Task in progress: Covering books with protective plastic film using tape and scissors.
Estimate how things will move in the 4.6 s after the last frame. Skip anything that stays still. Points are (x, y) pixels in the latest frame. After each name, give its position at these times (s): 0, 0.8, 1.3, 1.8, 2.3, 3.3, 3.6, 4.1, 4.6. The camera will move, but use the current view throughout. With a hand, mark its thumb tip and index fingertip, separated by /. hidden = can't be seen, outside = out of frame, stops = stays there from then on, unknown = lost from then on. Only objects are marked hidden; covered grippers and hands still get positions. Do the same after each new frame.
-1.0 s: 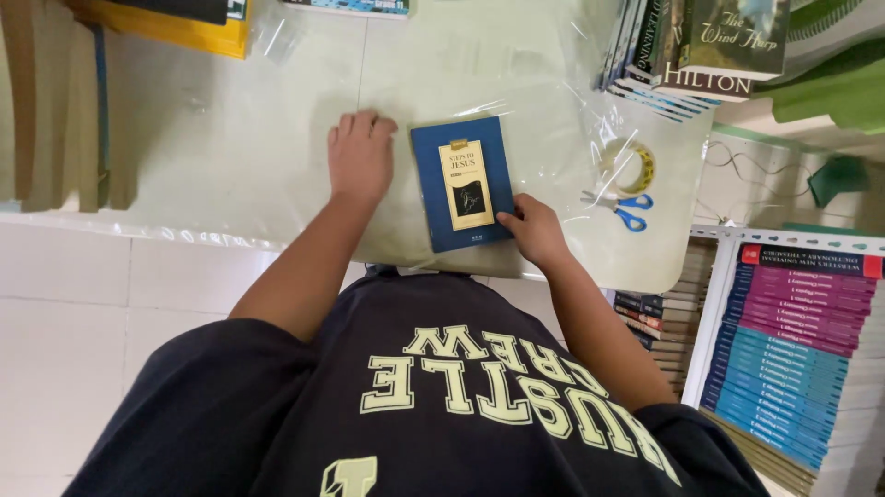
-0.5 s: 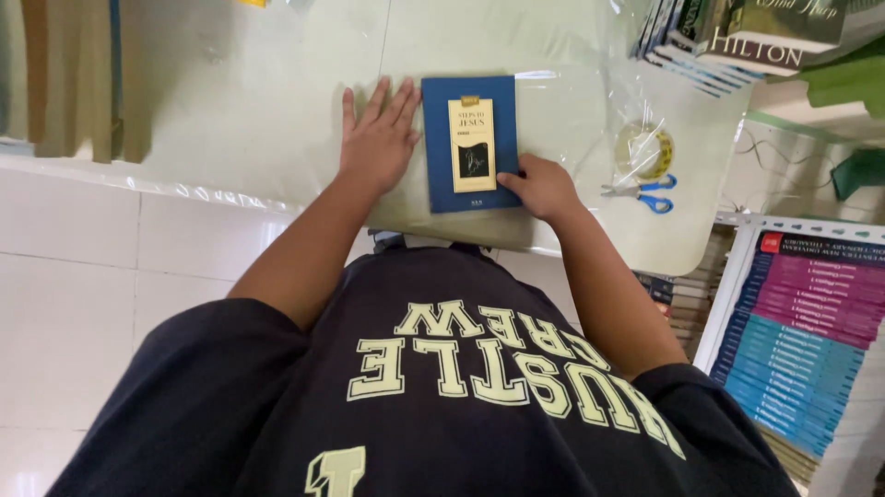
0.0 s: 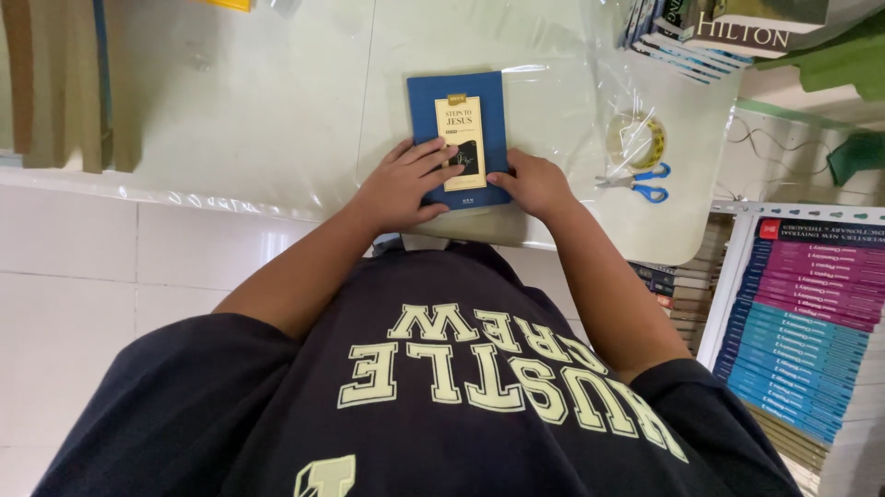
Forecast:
blue Steps to Jesus book: (459, 141) (443, 125) (439, 124) (445, 130) (439, 133) (425, 113) (423, 112) (442, 104) (471, 98)
clear plastic film sheet: (409, 144) (409, 144) (409, 144) (409, 144) (409, 144) (409, 144) (409, 144) (399, 99) (422, 93)
left hand: (443, 210)/(460, 169) (456, 179)/(444, 144) (438, 139)/(400, 53) (426, 103)/(402, 37) (416, 112)/(409, 73) (401, 139)/(373, 126) (391, 134)/(378, 125) (405, 125)/(395, 115) (378, 120)/(368, 115)
right hand: (490, 179)/(512, 175) (470, 168)/(485, 127) (455, 163)/(454, 77) (464, 166)/(461, 88) (463, 153)/(456, 96) (448, 152)/(442, 105) (443, 150)/(437, 104) (433, 156)/(422, 104) (446, 163)/(440, 99)

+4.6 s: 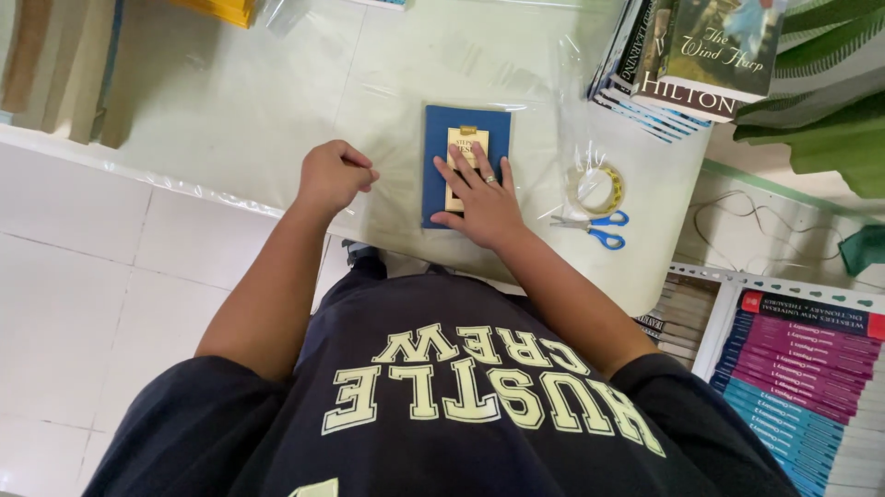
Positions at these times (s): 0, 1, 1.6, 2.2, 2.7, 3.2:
blue Steps to Jesus book: (465, 167) (455, 163) (441, 164) (436, 165) (438, 173) (432, 167)
clear plastic film sheet: (412, 163) (453, 159) (445, 161) (439, 166) (442, 173) (437, 165)
left hand: (372, 175)/(364, 169) (419, 161)/(418, 144) (418, 176)/(395, 156) (420, 175)/(405, 152) (430, 186)/(419, 164) (415, 169)/(425, 156)
right hand: (433, 223)/(436, 164) (467, 174)/(475, 176) (474, 167)/(484, 166) (472, 174)/(476, 168) (463, 171)/(481, 156) (466, 167)/(477, 153)

